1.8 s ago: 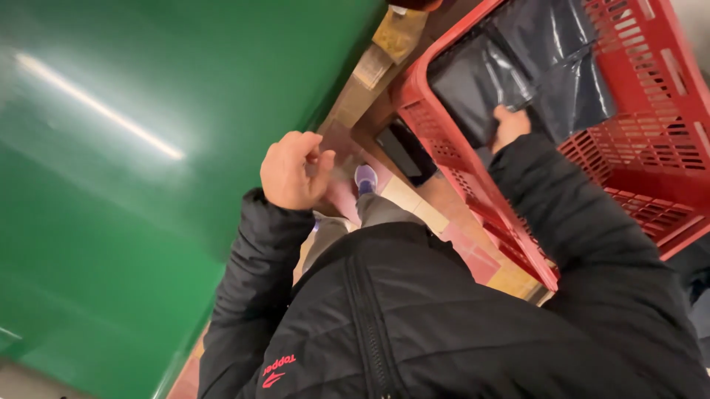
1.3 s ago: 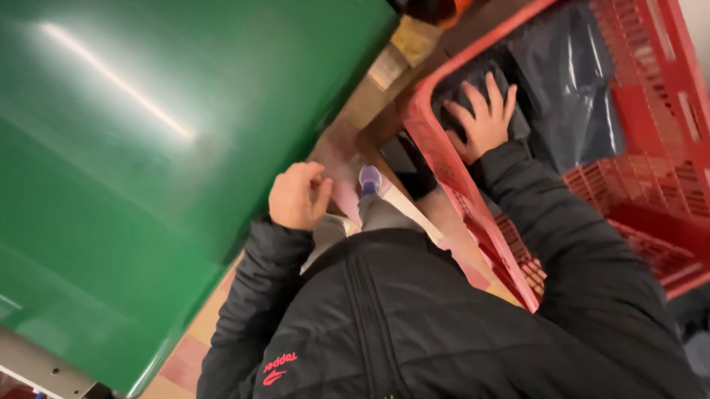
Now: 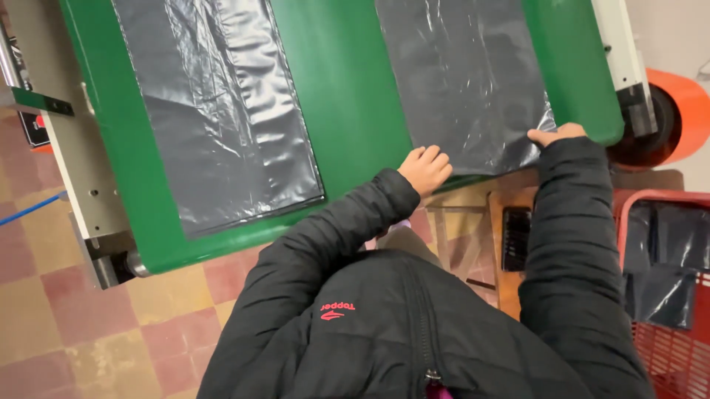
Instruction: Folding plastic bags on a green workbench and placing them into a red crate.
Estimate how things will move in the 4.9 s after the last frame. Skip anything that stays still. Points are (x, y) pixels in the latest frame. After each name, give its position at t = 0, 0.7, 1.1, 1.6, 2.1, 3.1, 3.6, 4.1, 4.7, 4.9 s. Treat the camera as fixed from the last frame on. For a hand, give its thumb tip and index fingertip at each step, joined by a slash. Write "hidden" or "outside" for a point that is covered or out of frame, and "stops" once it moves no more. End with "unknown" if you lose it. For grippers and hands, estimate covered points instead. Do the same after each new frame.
dark gray plastic bag: (466, 78) (453, 78) (425, 38) (426, 31) (425, 17) (434, 83) (453, 99) (399, 150) stops
dark gray plastic bag: (222, 111) (222, 111) (222, 111) (222, 111) (222, 111) (222, 111) (222, 111) (222, 111) (205, 178) (197, 184)
left hand: (442, 172)/(441, 168) (420, 189)/(425, 180) outside outside (438, 42)/(441, 18) (382, 131)/(384, 125) (418, 80)/(411, 92) (326, 181)/(302, 158) (262, 246)/(250, 236) (239, 263)/(218, 243)
right hand: (530, 134)/(563, 130) (557, 135)/(574, 112) outside outside outside (420, 139)/(415, 111) (465, 123)/(452, 112) (395, 166)/(392, 151) (260, 257)/(231, 225) (258, 242)/(232, 231)

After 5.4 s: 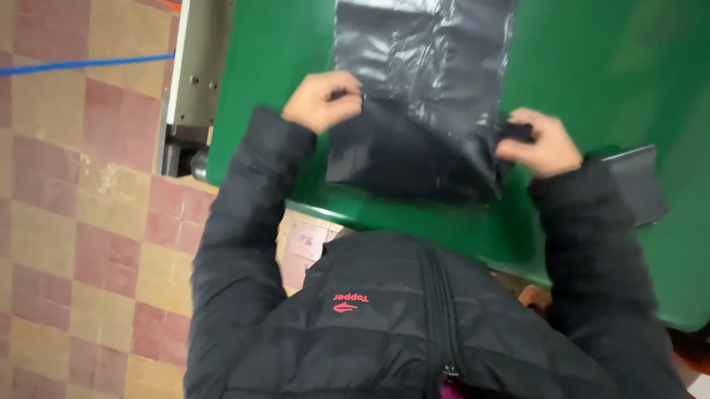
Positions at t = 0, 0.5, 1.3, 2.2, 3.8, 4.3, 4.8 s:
dark gray plastic bag: (635, 183) (635, 183) (635, 183) (635, 183) (603, 180) (642, 374) (604, 324)
dark gray plastic bag: (419, 111) (413, 106) (408, 113) (423, 126) (585, 147) (640, 368) (602, 321)
left hand: (357, 102)/(357, 94) (369, 9)/(361, 4) (316, 87)/(333, 73) (396, 107)/(381, 113) (596, 154)/(619, 139) (661, 315)/(698, 308) (570, 272)/(565, 266)
right hand: (497, 145)/(506, 122) (484, 30)/(507, 5) (457, 143)/(452, 138) (428, 164)/(427, 149) (633, 181)/(700, 150) (655, 391)/(675, 391) (610, 373)/(607, 380)

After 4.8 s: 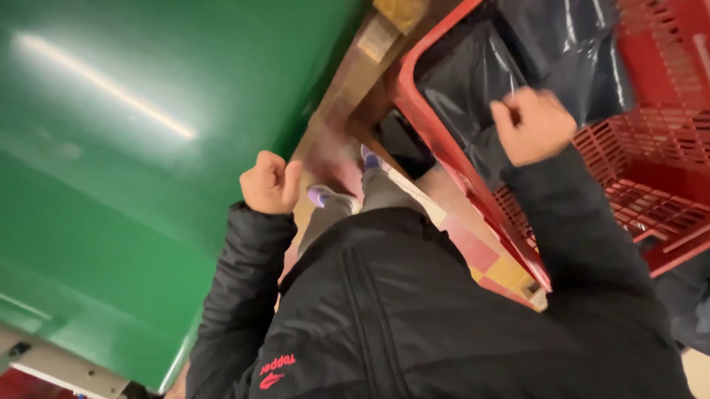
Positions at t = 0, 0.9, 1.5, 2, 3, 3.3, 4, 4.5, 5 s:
dark gray plastic bag: hidden (202, 158) (182, 115) (233, 79) (216, 101) (220, 110) (254, 91) (264, 104) (254, 138)
dark gray plastic bag: hidden (69, 262) (69, 262) (69, 262) (69, 262) (69, 262) (69, 262) (69, 262) (143, 303)
left hand: (299, 160)/(284, 168) (270, 219)/(241, 205) (239, 194)/(241, 186) (169, 90)/(166, 95) (168, 159)/(198, 118) (218, 172)/(190, 164) (266, 143)/(267, 137) (241, 104)/(226, 112) (256, 290)/(213, 286)
right hand: (486, 115)/(497, 119) (303, 147)/(293, 128) (347, 87)/(329, 78) outside (256, 83)/(242, 85) (284, 92)/(272, 93) (296, 150)/(279, 150) (321, 119)/(327, 121) (239, 269)/(213, 242)

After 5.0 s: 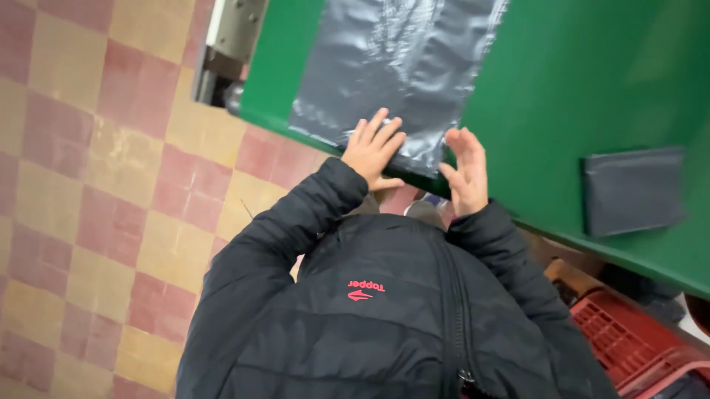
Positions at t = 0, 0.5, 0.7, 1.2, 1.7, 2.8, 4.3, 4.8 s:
dark gray plastic bag: (635, 191) (635, 191) (635, 191) (635, 191) (635, 191) (635, 191) (629, 151) outside
dark gray plastic bag: (399, 67) (413, 34) (443, 28) (453, 9) (455, 8) (439, 36) (628, 146) (679, 213)
left hand: (404, 182)/(405, 134) (397, 137)/(400, 121) (355, 119)/(355, 112) outside outside (370, 67)/(370, 60) (624, 115)/(631, 88) (695, 210)/outside
right hand: (448, 170)/(466, 130) (444, 146)/(443, 134) (475, 158)/(477, 146) outside outside (433, 88)/(432, 65) (628, 162)/(684, 170) (663, 222)/(709, 214)

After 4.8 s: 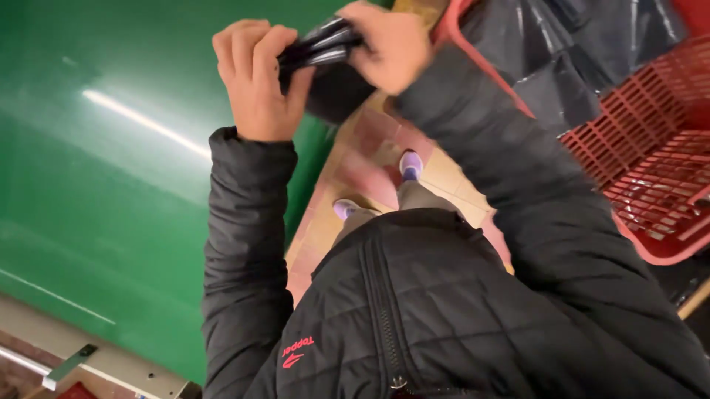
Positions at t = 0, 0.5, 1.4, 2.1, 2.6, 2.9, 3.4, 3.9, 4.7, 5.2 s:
dark gray plastic bag: (331, 72) (561, 139) hidden hidden hidden hidden hidden hidden hidden hidden
dark gray plastic bag: (327, 58) (559, 135) hidden hidden hidden hidden hidden hidden hidden hidden
dark gray plastic bag: hidden hidden hidden outside outside outside outside outside (280, 21) (278, 18)
left hand: (306, 66)/(289, 32) (366, 131)/(346, 140) (304, 169)/(302, 180) (319, 135)/(319, 132) (364, 97)/(340, 61) (364, 88)/(360, 84) (183, 13)/(189, 20) outside (232, 94)/(262, 56) (309, 88)/(301, 80)
right hand: (353, 54)/(340, 14) (578, 155)/(581, 143) (469, 83)/(475, 84) outside outside outside outside outside outside (356, 16)/(332, 10)

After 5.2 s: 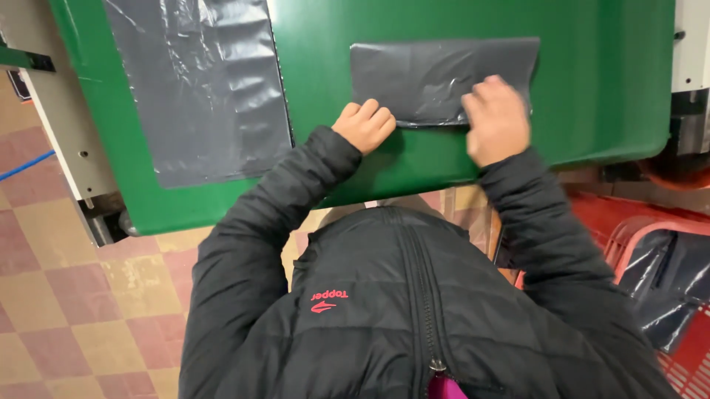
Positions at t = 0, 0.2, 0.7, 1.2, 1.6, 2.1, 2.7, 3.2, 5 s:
dark gray plastic bag: (442, 82) (448, 80) (471, 98) (320, 219) (320, 219) (320, 219) (320, 219) hidden hidden
dark gray plastic bag: (205, 83) (205, 83) (205, 83) (76, 67) (101, 87) (134, 131) (203, 123) (195, 127) (261, 104)
left hand: (384, 124)/(387, 114) (401, 131)/(398, 128) (440, 83)/(430, 81) (227, 172)/(190, 138) (207, 201)/(191, 188) (168, 263)/(162, 251) (105, 53)/(100, 49) (166, 119)/(150, 102) (215, 107)/(219, 99)
right hand: (472, 121)/(464, 101) (422, 138)/(418, 114) (481, 128)/(486, 127) (346, 114)/(345, 91) (219, 183)/(216, 144) (257, 225)/(246, 217) (244, 53)/(254, 44) (251, 63)/(253, 35) (291, 135)/(290, 126)

